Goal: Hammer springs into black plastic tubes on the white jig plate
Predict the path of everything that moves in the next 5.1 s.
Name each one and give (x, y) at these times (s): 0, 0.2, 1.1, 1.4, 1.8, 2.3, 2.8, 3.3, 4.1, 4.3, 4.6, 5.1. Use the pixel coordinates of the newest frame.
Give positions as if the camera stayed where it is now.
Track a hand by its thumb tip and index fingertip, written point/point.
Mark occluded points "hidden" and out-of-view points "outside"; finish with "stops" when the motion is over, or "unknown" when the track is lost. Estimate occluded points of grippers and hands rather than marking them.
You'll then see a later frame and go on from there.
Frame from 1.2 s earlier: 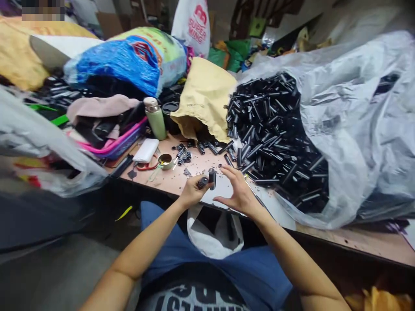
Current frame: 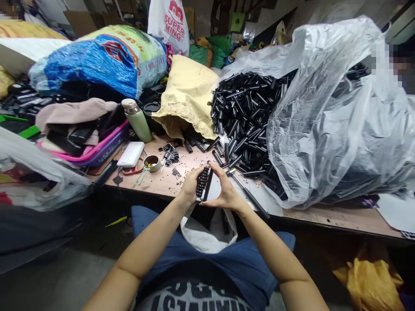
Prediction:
small hammer with black handle: (249, 194) (249, 194) (249, 194) (249, 194) (249, 194) (236, 195) (224, 189) (238, 183) (238, 186) (239, 186) (232, 180) (239, 187)
perforated black plastic piece: (202, 182) (202, 186) (206, 189) (207, 189) (216, 189) (216, 186) (204, 187) (207, 178) (219, 203) hidden hidden hidden
smooth black plastic tube piece: (208, 184) (206, 185) (208, 189) (210, 189) (217, 189) (218, 185) (205, 186) (209, 176) (220, 201) hidden hidden hidden
left hand: (205, 165)/(209, 167) (207, 166)/(209, 170) (212, 170)/(214, 178) (213, 172)/(216, 179) (213, 191)/(219, 182) (208, 189)/(216, 184) (224, 203)/(219, 183) (210, 181)/(210, 173) (217, 208)/(220, 199) (209, 180)/(207, 169) (189, 139)/(188, 137) (189, 144)/(190, 140)
right hand: (203, 204)/(212, 164) (201, 206)/(208, 165) (202, 204)/(211, 171) (206, 202)/(214, 173) (217, 192)/(221, 176) (243, 204)/(243, 208) (227, 201)/(226, 203) (246, 196)/(244, 202) (244, 197)/(246, 201) (244, 193)/(247, 195) (233, 182)/(234, 180) (218, 140)/(214, 143)

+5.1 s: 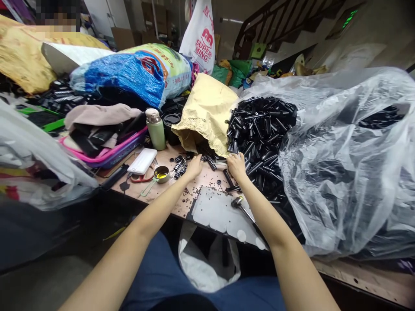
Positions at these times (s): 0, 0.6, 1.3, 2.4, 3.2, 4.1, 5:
small hammer with black handle: (250, 217) (250, 217) (250, 217) (250, 217) (250, 217) (244, 225) (252, 220)
perforated black plastic piece: (202, 159) (212, 187) (211, 204) (218, 207) (221, 212) (219, 213) hidden
smooth black plastic tube piece: (234, 152) (221, 189) (219, 208) (221, 208) (222, 212) (220, 212) hidden
left hand: (201, 160)/(202, 155) (222, 192)/(216, 191) (216, 187)/(221, 187) (194, 139)/(178, 122) (221, 216)/(224, 208) (233, 238)/(230, 213) (213, 165)/(218, 163)
right hand: (231, 161)/(227, 162) (213, 204)/(220, 171) (208, 228)/(224, 186) (216, 214)/(223, 192) (218, 224)/(226, 201) (251, 246)/(247, 249) (256, 212)/(257, 210)

